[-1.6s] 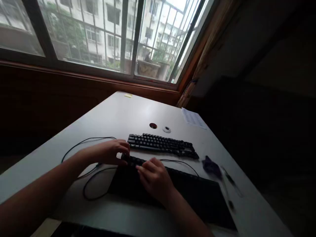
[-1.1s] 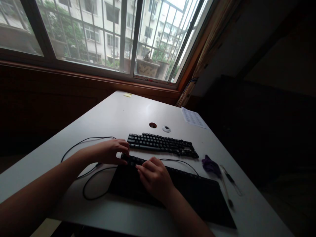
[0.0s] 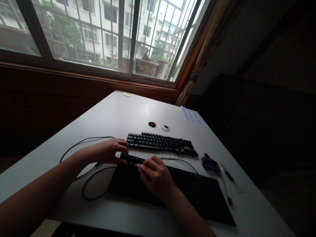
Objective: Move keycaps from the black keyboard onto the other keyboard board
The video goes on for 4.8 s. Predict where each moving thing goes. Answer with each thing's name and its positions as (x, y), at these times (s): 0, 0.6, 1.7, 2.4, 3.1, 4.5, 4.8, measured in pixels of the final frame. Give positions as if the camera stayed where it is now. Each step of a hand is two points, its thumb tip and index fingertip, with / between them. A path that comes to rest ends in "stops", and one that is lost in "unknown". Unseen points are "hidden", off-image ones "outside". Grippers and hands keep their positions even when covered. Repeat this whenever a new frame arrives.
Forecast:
black keycap: (143, 133) (143, 133) (143, 132) (143, 132) (144, 144) (141, 165) (141, 165)
left hand: (125, 163)/(127, 158) (126, 160)/(127, 159) (127, 157)/(127, 159) (127, 157)/(127, 158) (125, 156)/(125, 157) (122, 156)/(123, 155) (122, 157)/(124, 155)
right hand: (140, 170)/(136, 167) (152, 143)/(151, 145) (143, 131)/(143, 131) (143, 132)/(142, 132) (145, 145)/(144, 144) (143, 167)/(141, 166) (143, 167)/(142, 166)

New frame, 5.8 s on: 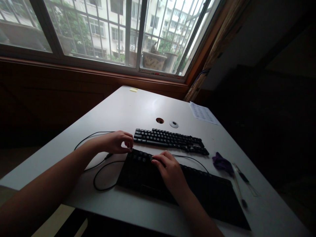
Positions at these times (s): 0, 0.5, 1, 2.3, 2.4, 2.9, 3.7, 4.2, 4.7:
black keycap: (152, 159) (169, 151) (171, 150) (149, 161) stops
right hand: (154, 159)/(151, 160) (172, 151)/(167, 149) (174, 150)/(170, 149) (150, 163)/(149, 161) stops

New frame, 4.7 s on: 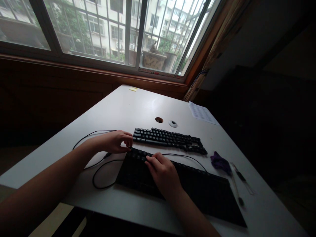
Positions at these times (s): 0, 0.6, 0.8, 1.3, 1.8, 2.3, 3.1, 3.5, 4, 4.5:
right hand: (149, 161)/(146, 160) (151, 160)/(149, 158) (150, 161)/(148, 160) (149, 162)/(147, 161) (150, 162)/(147, 164) (148, 164)/(147, 165) (150, 164)/(146, 163) (150, 164)/(146, 164) (149, 165)/(146, 165) (167, 153)/(164, 153)

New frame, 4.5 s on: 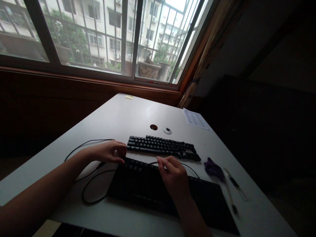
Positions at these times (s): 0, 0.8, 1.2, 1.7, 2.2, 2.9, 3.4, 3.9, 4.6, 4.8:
black keycap: (147, 136) (147, 136) (147, 136) (147, 136) (148, 136) (147, 135) (146, 133) (148, 170) (145, 171) (145, 171)
right hand: (160, 161)/(157, 161) (160, 160)/(158, 164) (163, 159)/(160, 162) (153, 134)/(151, 135) (148, 135)/(147, 135) (146, 134)/(145, 135) (146, 134)/(146, 134) (150, 174)/(148, 170) (148, 173)/(145, 170) (148, 173)/(144, 170)

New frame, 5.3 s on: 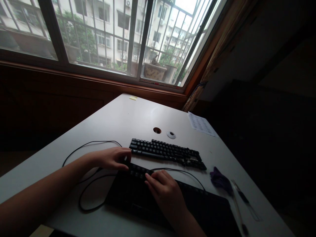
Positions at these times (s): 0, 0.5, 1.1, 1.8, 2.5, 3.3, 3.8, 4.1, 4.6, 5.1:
left hand: (128, 171)/(128, 164) (131, 171)/(135, 170) (135, 183)/(145, 179) (137, 181)/(138, 181) (136, 180)/(144, 179) (135, 177)/(142, 175) stops
right hand: (149, 180)/(144, 176) (148, 181)/(145, 174) (152, 181)/(147, 181) (151, 182)/(147, 183) (151, 182)/(147, 182) (154, 180)/(150, 179) (167, 172)/(161, 169) (172, 162)/(168, 160) (158, 139)/(156, 139) (154, 139)/(153, 139)

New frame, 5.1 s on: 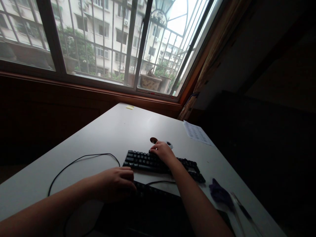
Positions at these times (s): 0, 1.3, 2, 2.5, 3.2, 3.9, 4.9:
black keycap: (151, 151) (149, 148) (149, 199) (148, 198) stops
right hand: (151, 150)/(150, 150) (149, 148)/(148, 148) (152, 201)/(150, 198) (150, 200)/(148, 197) stops

